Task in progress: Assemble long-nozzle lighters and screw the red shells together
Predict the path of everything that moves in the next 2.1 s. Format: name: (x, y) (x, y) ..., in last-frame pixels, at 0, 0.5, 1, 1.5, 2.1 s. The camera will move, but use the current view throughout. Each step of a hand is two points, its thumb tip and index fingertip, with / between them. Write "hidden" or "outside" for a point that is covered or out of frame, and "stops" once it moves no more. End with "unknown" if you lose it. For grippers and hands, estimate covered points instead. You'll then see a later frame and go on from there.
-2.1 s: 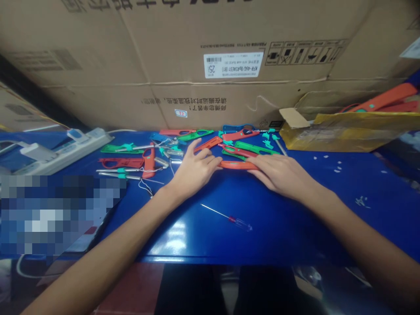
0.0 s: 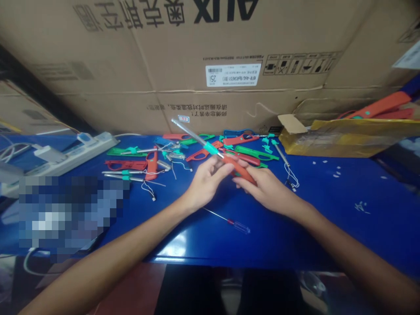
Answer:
red long-nozzle lighter: (226, 160) (227, 158) (234, 162) (234, 169) (236, 167)
left hand: (236, 165)/(239, 162) (228, 154)/(229, 151) (231, 161)/(239, 154) (236, 167)/(246, 164) (237, 165)/(245, 160)
right hand: (233, 180)/(231, 181) (232, 176)/(232, 175) (234, 179)/(246, 189) (234, 180)/(249, 192) (231, 179)/(241, 193)

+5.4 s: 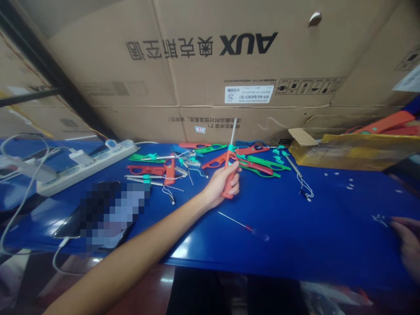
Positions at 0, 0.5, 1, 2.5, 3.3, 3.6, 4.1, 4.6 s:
red long-nozzle lighter: (230, 161) (230, 162) (221, 156) (219, 152) (217, 156) (217, 154) (218, 149) (233, 158)
screwdriver with clear and red handle: (248, 228) (248, 228) (248, 228) (248, 228) (248, 228) (248, 228) (265, 167) (266, 190)
left hand: (241, 160)/(241, 171) (230, 158)/(240, 168) (220, 149)/(233, 162) (218, 151)/(230, 167) (218, 150)/(228, 159) (218, 154)/(228, 159) (217, 151)/(226, 169) (228, 161)/(238, 179)

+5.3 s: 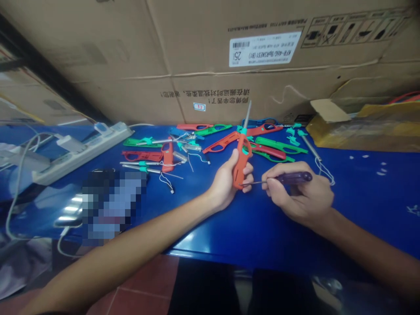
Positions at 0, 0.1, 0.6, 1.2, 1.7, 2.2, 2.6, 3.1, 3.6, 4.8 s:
left hand: (239, 146)/(252, 159) (239, 145)/(252, 160) (239, 146)/(253, 160) (242, 147)/(251, 166) (241, 146)/(248, 166) (241, 145)/(249, 168) (242, 145)/(248, 170) (242, 145)/(252, 169) (241, 146)/(248, 171) (243, 145)/(251, 169)
right hand: (266, 178)/(269, 176) (267, 177)/(269, 176) (267, 177)/(267, 178) (262, 189)/(257, 166) (273, 185)/(274, 156) (269, 180)/(267, 164) (265, 184)/(262, 164) (265, 189)/(262, 165) (266, 182)/(266, 159) (266, 184)/(256, 170)

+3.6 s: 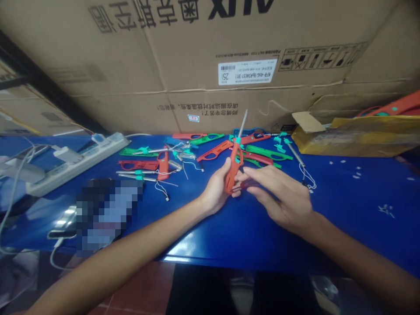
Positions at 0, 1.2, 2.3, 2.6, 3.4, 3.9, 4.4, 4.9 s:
red long-nozzle lighter: (236, 154) (239, 153) (237, 154) (236, 155) (233, 156) (237, 156) (242, 154) (244, 157)
left hand: (231, 155)/(237, 178) (232, 154)/(240, 176) (231, 155)/(241, 176) (231, 155)/(243, 170) (227, 154)/(242, 166) (233, 153)/(242, 171) (237, 157)/(243, 176) (240, 156)/(244, 176)
right hand: (251, 188)/(245, 169) (250, 190)/(239, 178) (249, 192)/(241, 177) (254, 192)/(256, 177) (250, 194)/(243, 177) (252, 196)/(243, 178) (260, 190)/(254, 173) (269, 183)/(254, 167)

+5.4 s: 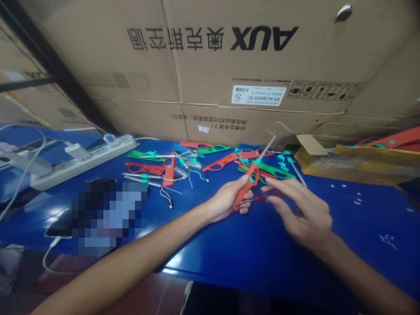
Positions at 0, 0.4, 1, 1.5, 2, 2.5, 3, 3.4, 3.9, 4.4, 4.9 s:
red long-nozzle lighter: (253, 173) (244, 170) (214, 145) (224, 141) (212, 137) (216, 140) (217, 140) (219, 144) (215, 139) (219, 142) (221, 142)
screwdriver with clear and red handle: (260, 198) (256, 201) (266, 197) (257, 202) (252, 200) (252, 198) (254, 197) (257, 198) (254, 199) (253, 205) (247, 205)
left hand: (251, 176)/(251, 193) (240, 169)/(246, 187) (223, 167)/(230, 177) (219, 162)/(232, 170) (212, 158)/(223, 162) (214, 158)/(224, 168) (215, 162)/(226, 165) (215, 166)/(227, 163) (213, 160)/(223, 169) (214, 160)/(223, 172) (217, 161)/(224, 172)
right hand: (270, 201)/(264, 184) (266, 207)/(257, 187) (261, 200)/(268, 195) (252, 208)/(254, 203) (250, 206)/(250, 202) (249, 202)/(250, 203) (257, 200)/(253, 198) (253, 204)/(251, 194) (249, 205)/(249, 198) (248, 207)/(248, 204) (245, 209)/(242, 200)

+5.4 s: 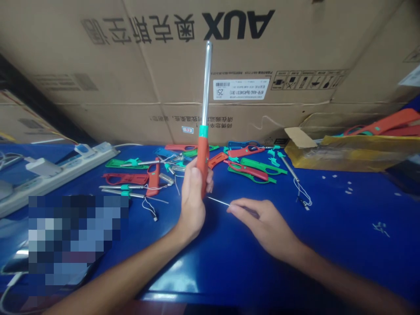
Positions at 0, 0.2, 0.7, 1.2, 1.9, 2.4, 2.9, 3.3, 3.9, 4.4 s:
red long-nozzle lighter: (203, 146) (205, 148) (211, 149) (213, 156) (215, 154) (239, 168) (241, 171) (248, 169) (247, 173) (254, 170)
screwdriver with clear and red handle: (236, 208) (232, 206) (231, 207) (226, 212) (243, 186) (245, 192) (248, 198) (250, 204) stops
left hand: (196, 167)/(208, 165) (198, 169)/(208, 164) (206, 170)/(217, 172) (206, 176)/(217, 177) (223, 172)/(215, 160) (232, 176)/(234, 183) (248, 188)/(255, 195) (243, 186)/(246, 192) (237, 180)/(239, 186) (244, 187)/(245, 193)
right hand: (230, 206)/(226, 217) (231, 199)/(231, 216) (235, 212)/(227, 202) (225, 212)/(220, 224) (246, 190)/(236, 186) (239, 191)/(231, 182) (247, 180)/(244, 182) (250, 176)/(249, 184) (254, 179)/(249, 172) (258, 176)/(251, 166)

